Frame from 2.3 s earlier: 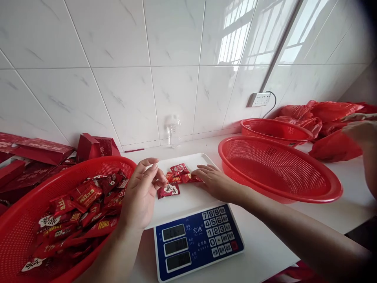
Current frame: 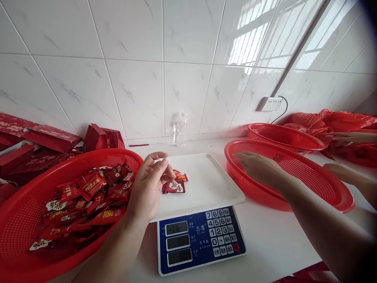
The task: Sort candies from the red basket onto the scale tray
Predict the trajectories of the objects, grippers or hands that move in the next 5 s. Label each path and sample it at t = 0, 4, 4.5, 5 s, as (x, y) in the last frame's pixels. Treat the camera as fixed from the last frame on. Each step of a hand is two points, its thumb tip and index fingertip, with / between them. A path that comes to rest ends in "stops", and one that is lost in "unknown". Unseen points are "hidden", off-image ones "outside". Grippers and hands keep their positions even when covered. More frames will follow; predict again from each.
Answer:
large red packet with gold print: hidden hidden (123, 184) (113, 175)
left hand: (168, 159)/(167, 157) (129, 181)/(127, 181) (123, 173)/(122, 173) (117, 163)/(116, 155)

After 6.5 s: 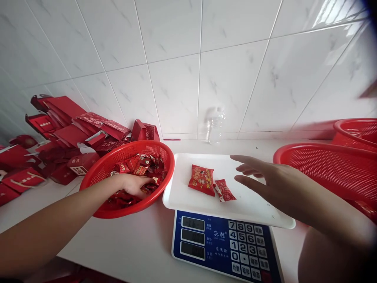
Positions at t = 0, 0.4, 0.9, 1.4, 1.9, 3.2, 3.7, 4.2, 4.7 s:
red candy packet with round white label: hidden hidden (140, 174) (154, 154) (221, 194) (217, 197) stops
red candy packet with round white label: hidden hidden (141, 162) (153, 143) hidden (222, 175) stops
white and red candy packet: hidden hidden hidden hidden hidden hidden (154, 166) (152, 165) (156, 151)
left hand: (147, 198)/(156, 181) (144, 183)/(153, 168) (146, 166)/(146, 161) (162, 148)/(162, 143) (214, 185)/(220, 166) (142, 182)/(148, 171) (145, 180)/(150, 165) (156, 171)/(156, 166) (156, 151)/(152, 151)
right hand: (237, 174)/(230, 157) (233, 178)/(225, 160) (232, 179)/(224, 160) (233, 179)/(225, 160) (236, 179)/(225, 160) (229, 182)/(221, 169) (228, 182)/(218, 168) stops

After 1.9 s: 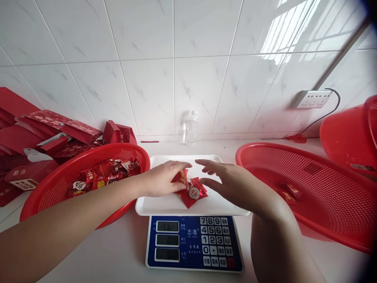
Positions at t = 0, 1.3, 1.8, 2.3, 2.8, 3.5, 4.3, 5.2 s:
white and red candy packet: hidden hidden (129, 172) (126, 171) (130, 155) (181, 186) (187, 184) (187, 184)
red packet with gold stripe lettering: hidden hidden hidden hidden hidden (177, 170) (174, 173) (172, 175)
left hand: (186, 186)/(191, 167) (113, 191)/(122, 177) (118, 188)/(124, 170) (130, 177)/(131, 171) (129, 156)/(125, 155) (189, 201)/(186, 169) (183, 177)/(177, 156) (139, 186)/(139, 182)
right hand: (204, 178)/(196, 161) (199, 181)/(193, 170) (198, 182)/(190, 169) (198, 182)/(190, 168) (199, 181)/(191, 167) (200, 181)/(193, 169) (209, 173)/(202, 158) (200, 179)/(192, 164)

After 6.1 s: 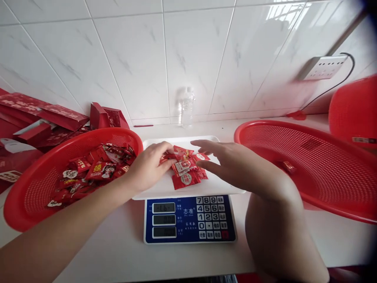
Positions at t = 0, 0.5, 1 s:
left hand: (173, 159)/(174, 156) (163, 176)/(168, 160) (146, 192)/(144, 175)
right hand: (198, 159)/(191, 143) (200, 157)/(193, 140) (246, 207)/(243, 197)

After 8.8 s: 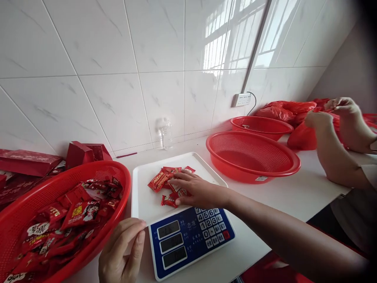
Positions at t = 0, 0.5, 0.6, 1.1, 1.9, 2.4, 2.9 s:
red candy packet with round white label: (182, 193) (189, 166) (196, 161) hidden hidden hidden hidden
red candy packet with round white label: (188, 170) (188, 170) (188, 170) (188, 170) (190, 177) hidden hidden
right hand: (176, 204)/(168, 183) (186, 162)/(182, 159) (192, 156)/(190, 153) (231, 146)/(231, 148) (190, 184)/(186, 180) (222, 149)/(226, 145) (161, 212)/(151, 182)

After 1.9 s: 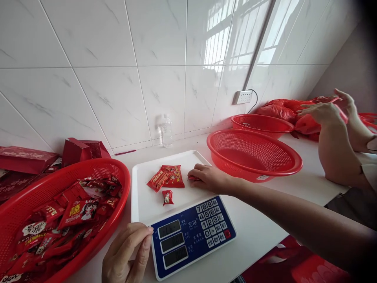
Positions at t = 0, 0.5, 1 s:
right hand: (191, 183)/(187, 178) (224, 148)/(227, 143) (162, 212)/(151, 181)

